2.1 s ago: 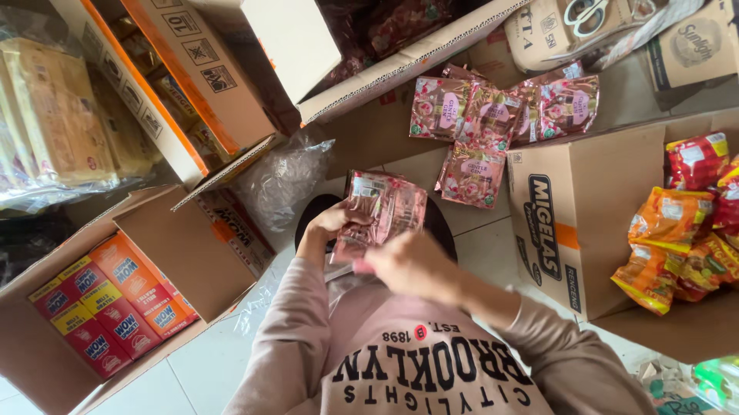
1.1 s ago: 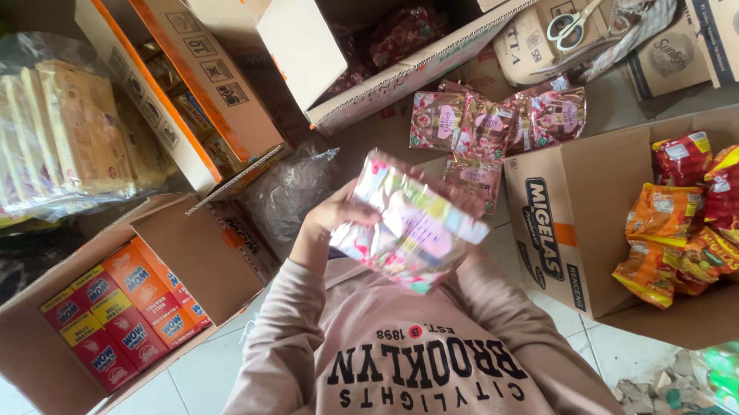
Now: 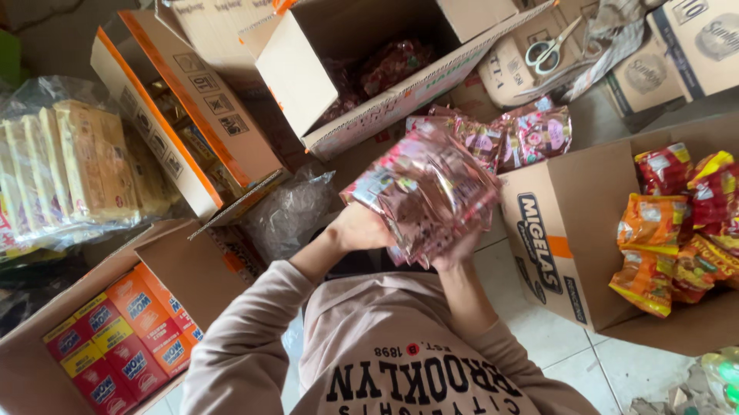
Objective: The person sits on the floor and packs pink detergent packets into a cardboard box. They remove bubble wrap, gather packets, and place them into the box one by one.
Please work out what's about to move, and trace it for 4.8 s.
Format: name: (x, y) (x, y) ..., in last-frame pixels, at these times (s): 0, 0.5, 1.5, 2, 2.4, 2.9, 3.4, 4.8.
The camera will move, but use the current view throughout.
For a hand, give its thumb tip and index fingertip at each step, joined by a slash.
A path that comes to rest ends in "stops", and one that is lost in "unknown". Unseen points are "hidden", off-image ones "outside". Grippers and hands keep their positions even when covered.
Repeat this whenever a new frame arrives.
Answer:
pink detergent packet bundle: (425, 190) (416, 84) (387, 64) (387, 64) (387, 64) (387, 64) (387, 64) hidden
pink detergent packet bundle: (476, 141) (476, 141) (476, 141) (470, 168) (467, 171) (459, 180) (433, 217) (386, 59)
left hand: (409, 231)/(430, 201) (399, 131)/(403, 126) (434, 90)/(436, 81) (438, 185)/(444, 175) (424, 214)/(430, 201) (418, 223)/(421, 209) (414, 209)/(388, 166) (354, 75)/(327, 58)
right hand: (479, 200)/(442, 170) (458, 89)/(442, 78) (504, 61)/(507, 51) (467, 187)/(480, 190) (461, 188)/(472, 192) (457, 188)/(455, 191) (448, 215)/(449, 205) (444, 71)/(439, 55)

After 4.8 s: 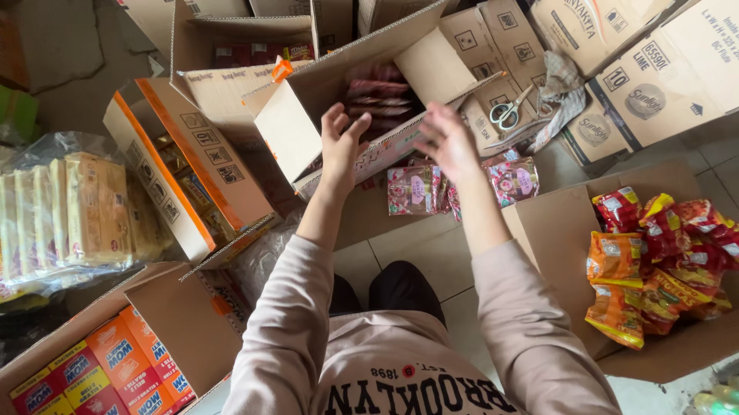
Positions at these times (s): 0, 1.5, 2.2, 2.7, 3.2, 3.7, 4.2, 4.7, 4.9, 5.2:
pink detergent packet bundle: (413, 190) (419, 203) (402, 227) (386, 306) (384, 297) (394, 199) (364, 126) stops
left hand: (364, 115)/(341, 105) (403, 242)/(400, 240) (358, 235)/(363, 242) (359, 244)/(398, 254) (331, 259)/(376, 265) (354, 210)/(355, 179) (341, 159)/(326, 137) (375, 178)/(371, 168) (390, 203)/(387, 195) (399, 240)/(397, 237)
right hand: (435, 114)/(431, 104) (421, 200)/(450, 201) (416, 223)/(416, 223) (419, 291)/(412, 275) (409, 287)/(406, 284) (434, 190)/(418, 181) (417, 141)/(422, 134) (424, 169)/(426, 163) (430, 199)/(430, 194) (447, 217)/(453, 218)

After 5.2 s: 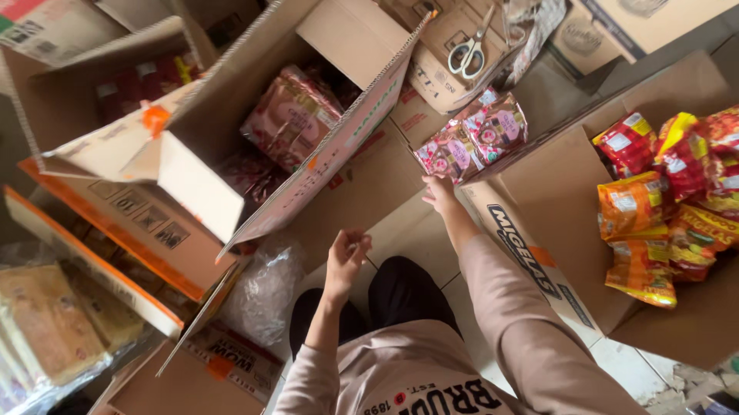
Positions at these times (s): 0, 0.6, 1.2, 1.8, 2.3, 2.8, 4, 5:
pink detergent packet bundle: (472, 139) (477, 133) (469, 129) (457, 146) (345, 308) (321, 413) (175, 242) (175, 242)
left hand: (367, 240)/(364, 234) (390, 233)/(387, 229) (392, 233)/(389, 230) (384, 238)/(388, 231) (293, 295)/(331, 263) (274, 349)/(322, 322) (290, 379)/(309, 355) (287, 207)/(281, 194)
right hand: (420, 175)/(428, 171) (469, 138)/(504, 154) (481, 125)/(480, 135) (455, 159)/(458, 160) (371, 326)/(372, 317) (343, 359)/(336, 285) (297, 161)/(307, 126) (358, 115)/(361, 117)

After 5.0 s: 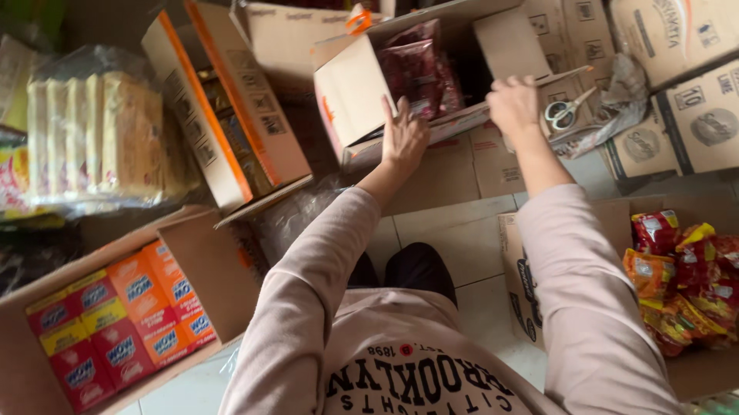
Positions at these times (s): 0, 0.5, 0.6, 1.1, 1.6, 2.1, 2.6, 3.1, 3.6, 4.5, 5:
open Gentle Gen cardboard box: (436, 81) (440, 110) (445, 126) (446, 204) (444, 190) (457, 203) (457, 209) (460, 205) (469, 187) (490, 145) (493, 120)
left hand: (417, 135)/(416, 124) (393, 150)/(387, 156) (384, 158)/(376, 165) (387, 238)/(378, 241) (411, 189)/(414, 176) (332, 168)/(323, 163) (319, 171)/(317, 166) (324, 168)/(321, 162) (343, 150)/(341, 147) (369, 103)/(367, 102) (373, 70)/(367, 68)
right hand: (497, 102)/(497, 105) (482, 160)/(491, 163) (470, 185)/(484, 188) (469, 269)/(488, 266) (487, 215)/(499, 210) (587, 234)/(625, 213) (581, 228)/(612, 225) (595, 235)/(617, 235) (596, 226)/(609, 232) (603, 158)/(607, 169) (607, 142)/(612, 154)

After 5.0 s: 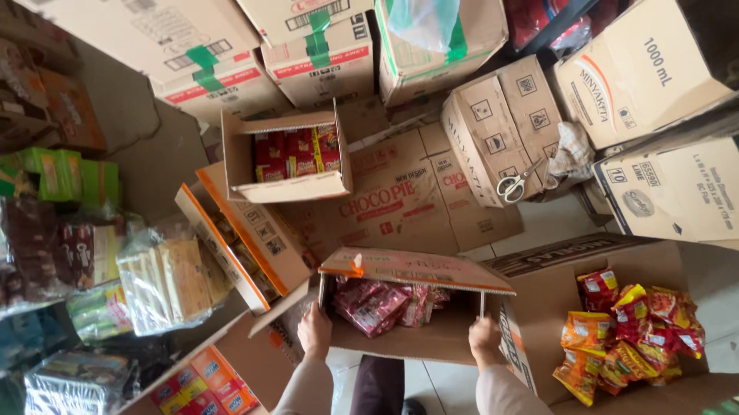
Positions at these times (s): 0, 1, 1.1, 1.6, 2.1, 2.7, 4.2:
open Gentle Gen cardboard box: (402, 305) (380, 308) (389, 307) (403, 303) (427, 279) (414, 254) (442, 342)
left hand: (321, 306)/(319, 303) (303, 296)/(299, 303) (302, 282)/(296, 291) (344, 293)/(332, 293) (390, 301)/(393, 308) (424, 284)/(425, 301) (426, 324)/(412, 314)
right hand: (475, 308)/(480, 314) (476, 329)/(488, 341) (476, 337)/(486, 351) (490, 333)/(501, 341) (521, 306)/(533, 306) (455, 239)/(465, 233) (450, 386)/(449, 400)

